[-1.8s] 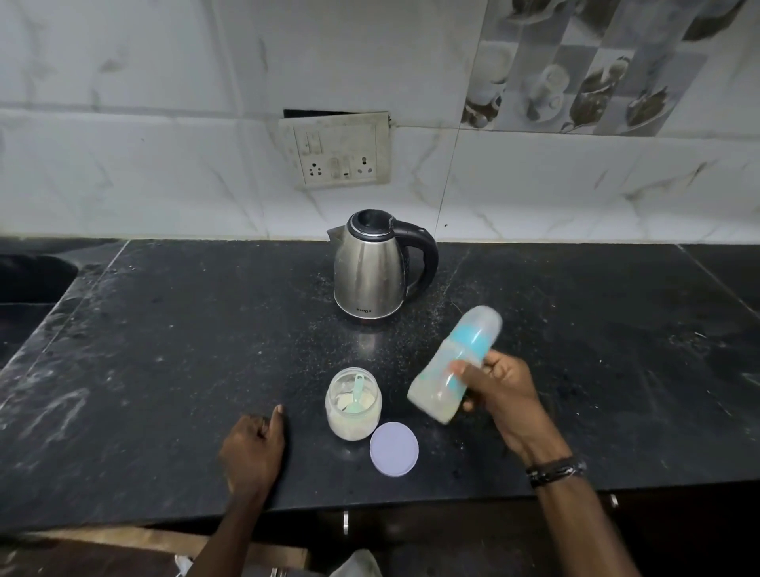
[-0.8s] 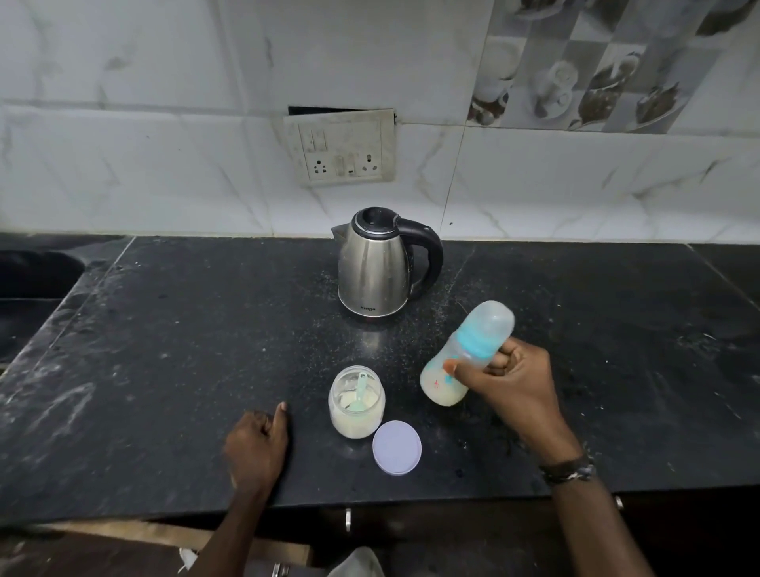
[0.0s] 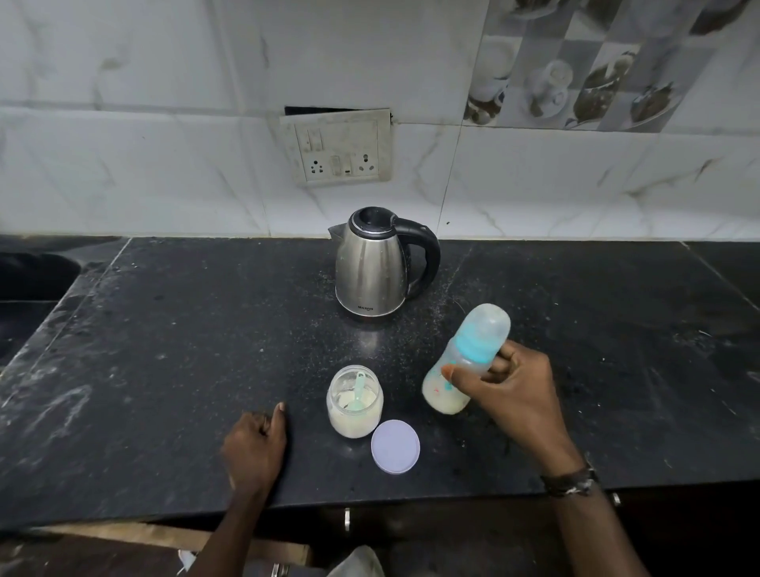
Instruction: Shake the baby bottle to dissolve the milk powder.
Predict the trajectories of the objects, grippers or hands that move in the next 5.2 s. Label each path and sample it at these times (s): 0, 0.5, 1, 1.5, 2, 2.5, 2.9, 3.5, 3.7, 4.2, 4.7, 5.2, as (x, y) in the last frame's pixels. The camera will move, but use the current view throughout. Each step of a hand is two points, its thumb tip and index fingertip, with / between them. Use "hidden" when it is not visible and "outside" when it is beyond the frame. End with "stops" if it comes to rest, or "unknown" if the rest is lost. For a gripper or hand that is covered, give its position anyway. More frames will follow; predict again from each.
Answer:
baby bottle with blue collar: (465, 360) (463, 359) (459, 378) (453, 380) (464, 375) (471, 362) (466, 376) (490, 347) (480, 361) (484, 366) (484, 362) (464, 369)
right hand: (451, 360)/(464, 339) (442, 371)/(461, 343) (438, 385)/(454, 357) (442, 392)/(450, 367) (451, 382)/(456, 365) (463, 361)/(461, 357) (464, 368)/(457, 370) (493, 347)/(472, 350) (481, 360)/(463, 358) (494, 361)/(466, 353) (488, 361)/(470, 358) (468, 367)/(451, 363)

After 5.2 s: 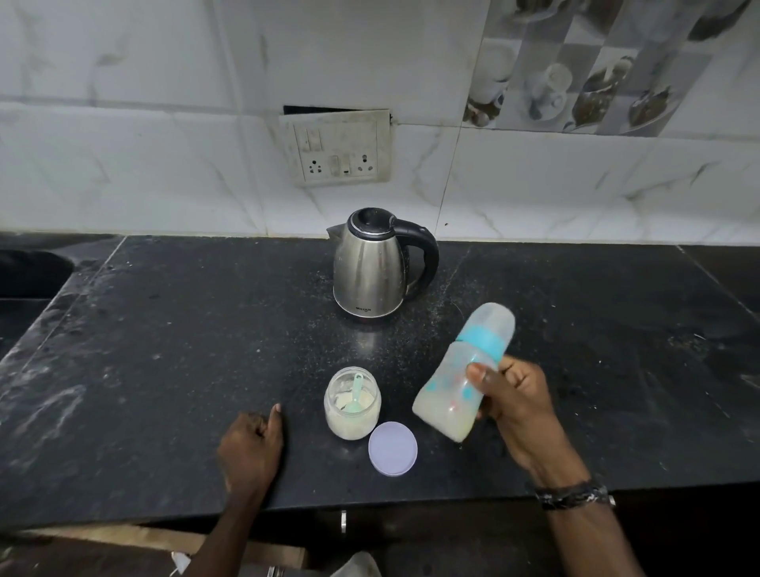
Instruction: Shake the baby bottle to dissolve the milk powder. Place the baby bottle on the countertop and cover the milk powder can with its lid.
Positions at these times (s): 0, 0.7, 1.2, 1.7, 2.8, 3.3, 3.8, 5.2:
baby bottle with blue collar: (464, 372) (474, 354) (494, 350) (489, 357) (426, 356) (406, 314) (402, 321) (401, 321)
round lavender lid: (393, 449) (393, 449) (393, 449) (393, 449) (393, 449) (393, 449) (393, 449) (412, 412)
left hand: (276, 410)/(267, 445) (278, 411)/(270, 445) (277, 411)/(270, 446) (277, 410)/(270, 445) (275, 409)/(267, 444) (277, 410)/(268, 444) (276, 409)/(269, 444) (375, 439)/(339, 390)
right hand: (468, 370)/(451, 366) (485, 345)/(462, 353) (498, 344)/(474, 352) (481, 358)/(471, 358) (415, 370)/(425, 344) (398, 326)/(413, 304) (395, 338)/(412, 312) (394, 427)/(410, 371)

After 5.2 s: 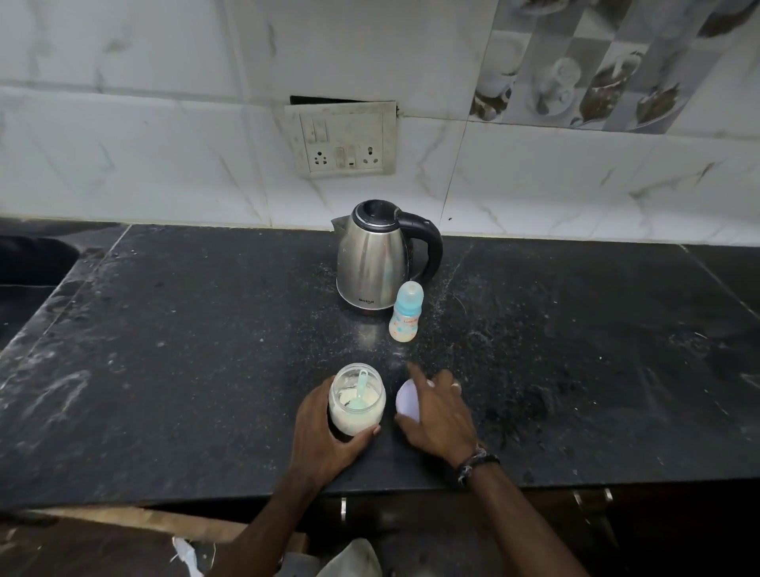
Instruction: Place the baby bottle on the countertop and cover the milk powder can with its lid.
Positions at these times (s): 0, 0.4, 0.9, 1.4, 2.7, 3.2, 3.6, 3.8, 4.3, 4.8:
round lavender lid: (414, 402) (384, 357) (354, 386) (352, 386) (354, 383) (354, 383) (353, 385) (353, 384) (354, 386) (353, 334)
clear jar of milk powder: (356, 402) (357, 403) (352, 409) (351, 413) (351, 410) (350, 411) (350, 411) (350, 417) (351, 413) (352, 355)
left hand: (377, 428)/(341, 380) (378, 430)/(347, 380) (374, 433)/(346, 382) (371, 432)/(336, 387) (374, 428)/(346, 392) (375, 428)/(347, 391) (370, 428)/(347, 383) (371, 426)/(348, 389) (374, 440)/(351, 405) (373, 378)/(337, 336)
right hand: (396, 417)/(412, 362) (369, 375)/(394, 351) (353, 408)/(334, 346) (356, 415)/(332, 366) (318, 391)/(369, 391) (317, 404)/(370, 396) (339, 407)/(351, 353) (331, 395)/(354, 374) (322, 407)/(372, 395) (390, 408)/(395, 422)

